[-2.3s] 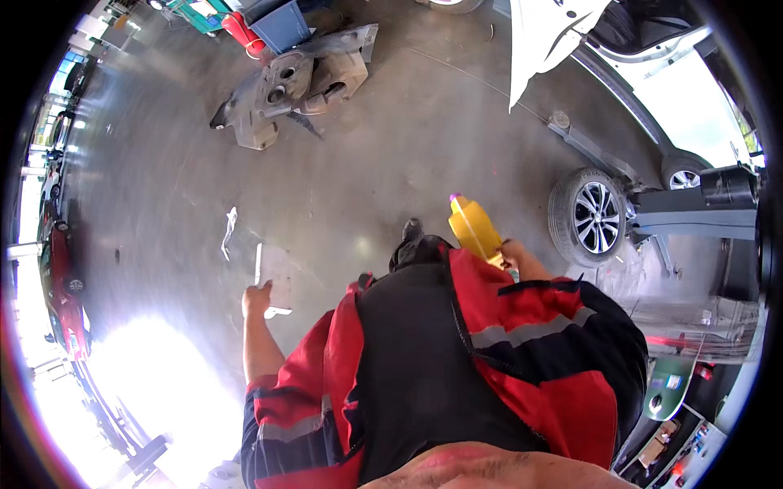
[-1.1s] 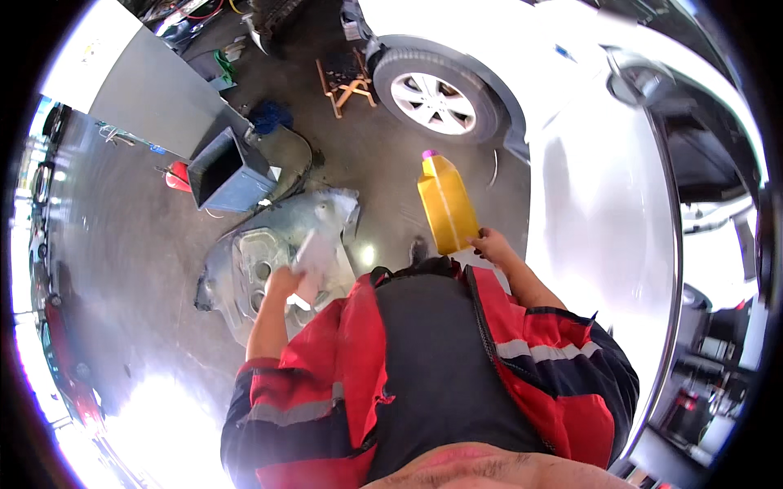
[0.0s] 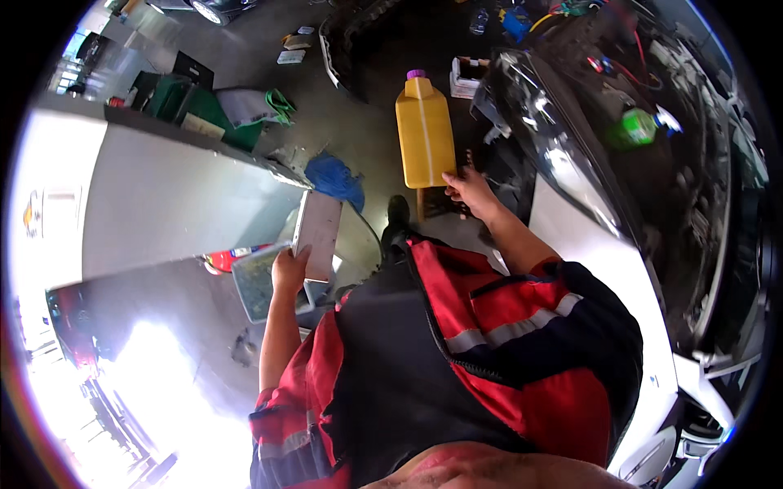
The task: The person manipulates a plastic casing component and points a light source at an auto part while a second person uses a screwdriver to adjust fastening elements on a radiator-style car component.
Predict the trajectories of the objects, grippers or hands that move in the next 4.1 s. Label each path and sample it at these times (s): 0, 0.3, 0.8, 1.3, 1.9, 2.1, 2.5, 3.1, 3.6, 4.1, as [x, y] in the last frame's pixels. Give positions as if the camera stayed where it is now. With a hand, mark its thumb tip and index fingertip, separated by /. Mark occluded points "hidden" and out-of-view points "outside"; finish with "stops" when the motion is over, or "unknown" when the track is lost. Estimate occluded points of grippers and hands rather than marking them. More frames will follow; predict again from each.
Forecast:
white rectangular LED work light: [317, 236] [286, 162] [319, 28] outside outside outside outside outside outside outside
empty yellow cut-open jug with purple cap: [425, 132] [412, 52] outside outside outside outside outside outside outside outside
left hand: [307, 251]/[296, 257] [274, 171]/[277, 183] [306, 30]/[310, 40] outside outside outside outside outside outside outside
right hand: [444, 175]/[446, 178] [427, 93]/[430, 99] [469, 8]/[472, 15] [501, 4]/[503, 11] outside outside outside outside outside outside

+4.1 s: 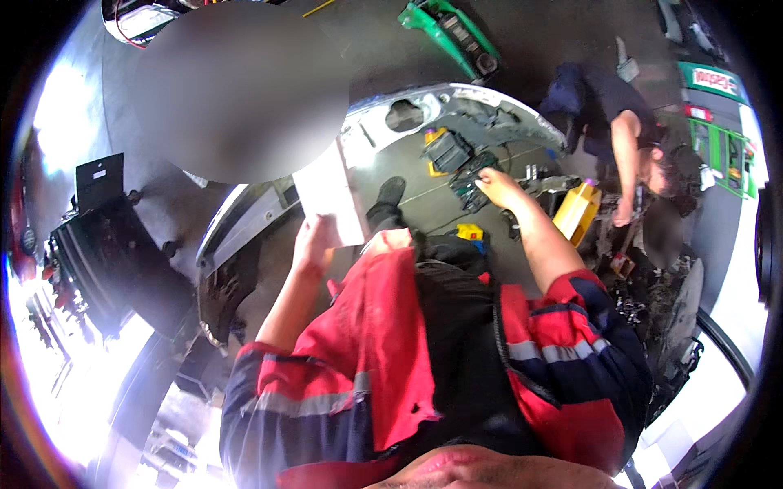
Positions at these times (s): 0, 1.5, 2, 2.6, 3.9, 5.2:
white rectangular LED work light: [329, 196] [242, 270] [234, 248] [234, 212] [235, 344] [264, 325]
car front bumper: [365, 132] [271, 185] [279, 185] [283, 176] [177, 311] [162, 310]
left hand: [315, 212]/[328, 211] [238, 287]/[253, 280] [235, 263]/[247, 251] [237, 227]/[247, 213] [244, 358]/[244, 346] [268, 343]/[275, 325]
right hand: [477, 182]/[482, 178] [397, 97]/[408, 105] [415, 81]/[413, 98] [410, 80]/[403, 87] [197, 212]/[204, 214] [190, 228]/[183, 214]

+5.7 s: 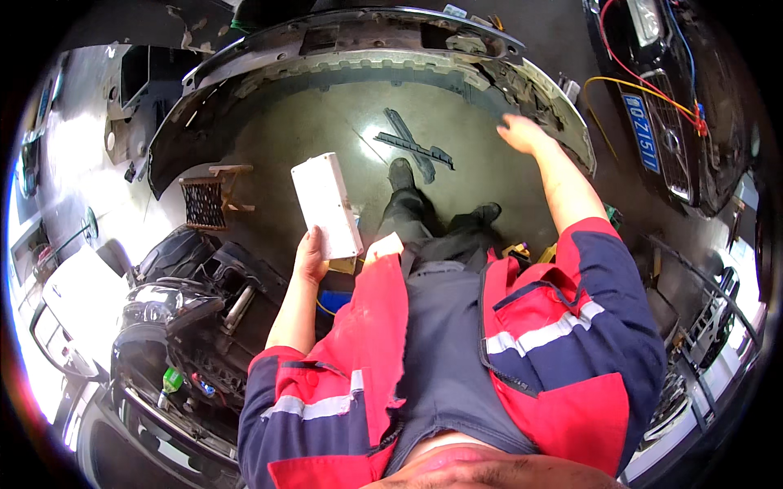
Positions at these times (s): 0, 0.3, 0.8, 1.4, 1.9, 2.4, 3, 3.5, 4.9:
white rectangular LED work light: [327, 207] [298, 201] [384, 140] [578, 212] [619, 315] [620, 338] [605, 273] [621, 290] [525, 314]
dark gray plastic casing: hidden hidden [520, 270] [520, 270] [520, 270] [520, 270] [520, 270] [520, 270] [464, 272]
left hand: [313, 226]/[329, 221] [287, 226]/[306, 219] [353, 154]/[364, 157] [581, 202]/[567, 192] [638, 309]/[622, 301] [637, 334]/[623, 322] [617, 267]/[611, 255] [624, 284]/[618, 277] [547, 313]/[536, 307]
right hand: [501, 130]/[506, 118] [549, 200]/[554, 197] [508, 272]/[507, 272] [475, 315]/[468, 314] [419, 333]/[409, 329] [490, 307]/[478, 295] [494, 233]/[490, 224] [553, 289]/[551, 273] [456, 265]/[449, 261]

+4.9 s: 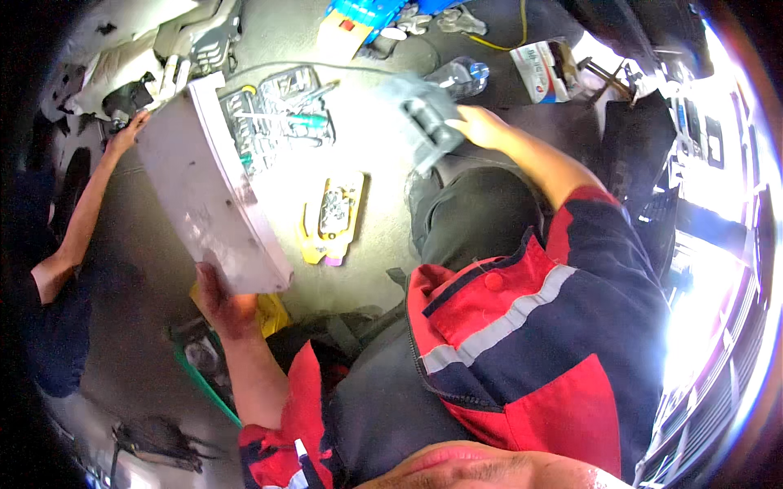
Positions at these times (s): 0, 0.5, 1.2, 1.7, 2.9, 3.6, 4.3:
white rectangular LED work light: [213, 186] [191, 206] [164, 269] [149, 276] [150, 283] [155, 282] hidden
yellow cut-open jug holding bolts: [334, 216] [334, 216] [373, 176] [387, 98] [421, 84] [425, 76] [425, 76]
left hand: [194, 267]/[212, 229] [188, 283]/[202, 244] [187, 343]/[185, 293] [177, 358]/[169, 294] [197, 363]/[178, 290] [194, 362]/[184, 294] unknown
right hand: [448, 123]/[449, 118] [514, 159]/[517, 158] [361, 143]/[358, 139] [391, 63]/[389, 59] [412, 117]/[409, 115] [337, 135]/[337, 127] [356, 133]/[341, 130]

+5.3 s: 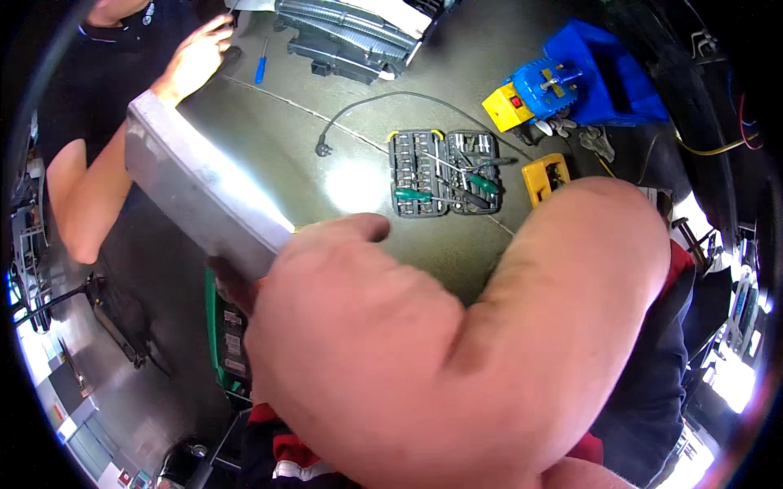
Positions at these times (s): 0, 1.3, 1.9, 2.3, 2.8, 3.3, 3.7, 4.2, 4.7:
white rectangular LED work light: [206, 189] [250, 179] [279, 172] [287, 172] [264, 168] [262, 186] [289, 177] [300, 173] [392, 170]
left hand: [215, 259]/[238, 210] [235, 257]/[261, 215] [256, 254]/[284, 209] [274, 257]/[297, 209] [255, 260]/[286, 205] [253, 280]/[274, 221] [273, 272]/[291, 214] [283, 263]/[301, 206] [355, 252]/[341, 216]
right hand: [391, 365]/[398, 338] [445, 140]/[452, 136] [545, 251]/[548, 247] [565, 233]/[568, 222] [408, 244]/[409, 213] [394, 219]/[382, 191] [399, 251]/[397, 211] [404, 244]/[391, 221] [429, 199]/[424, 192]

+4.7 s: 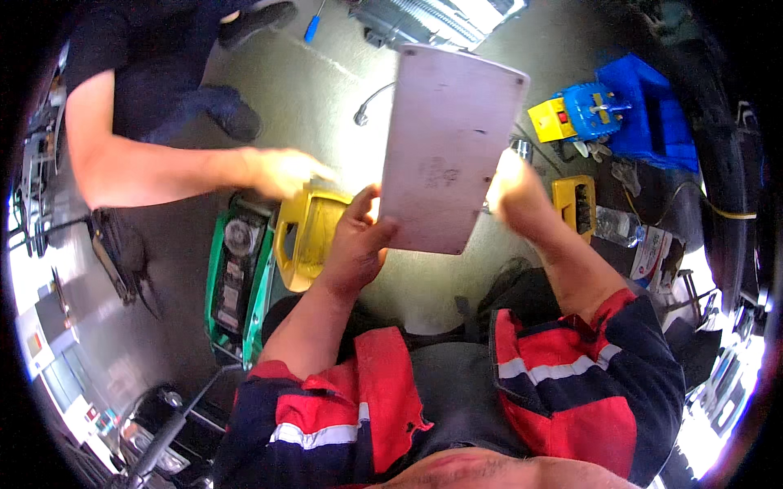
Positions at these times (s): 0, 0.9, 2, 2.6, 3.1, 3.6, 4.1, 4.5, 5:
white rectangular LED work light: [447, 149] [488, 171] [515, 188] [502, 191] [494, 192] [491, 195] [480, 202] [466, 218] [469, 200]
empty yellow cut-open jug with purple cap: [311, 237] [321, 232] [334, 151] [331, 146] [322, 147] [313, 153] stops
left hand: [394, 220]/[385, 182] [368, 237]/[357, 230] [425, 200]/[417, 180] [356, 200]/[350, 168] [356, 185]/[338, 148] [337, 192]/[335, 168] [377, 203]/[378, 187] [418, 256]/[436, 226] [432, 266]/[432, 213]
right hand: [474, 186]/[470, 179] [525, 149]/[496, 134] [558, 175]/[525, 151] [542, 176]/[516, 156] [531, 179]/[508, 156] [522, 189]/[506, 163] [503, 189]/[487, 163] [496, 199]/[475, 171] [502, 201]/[487, 167]

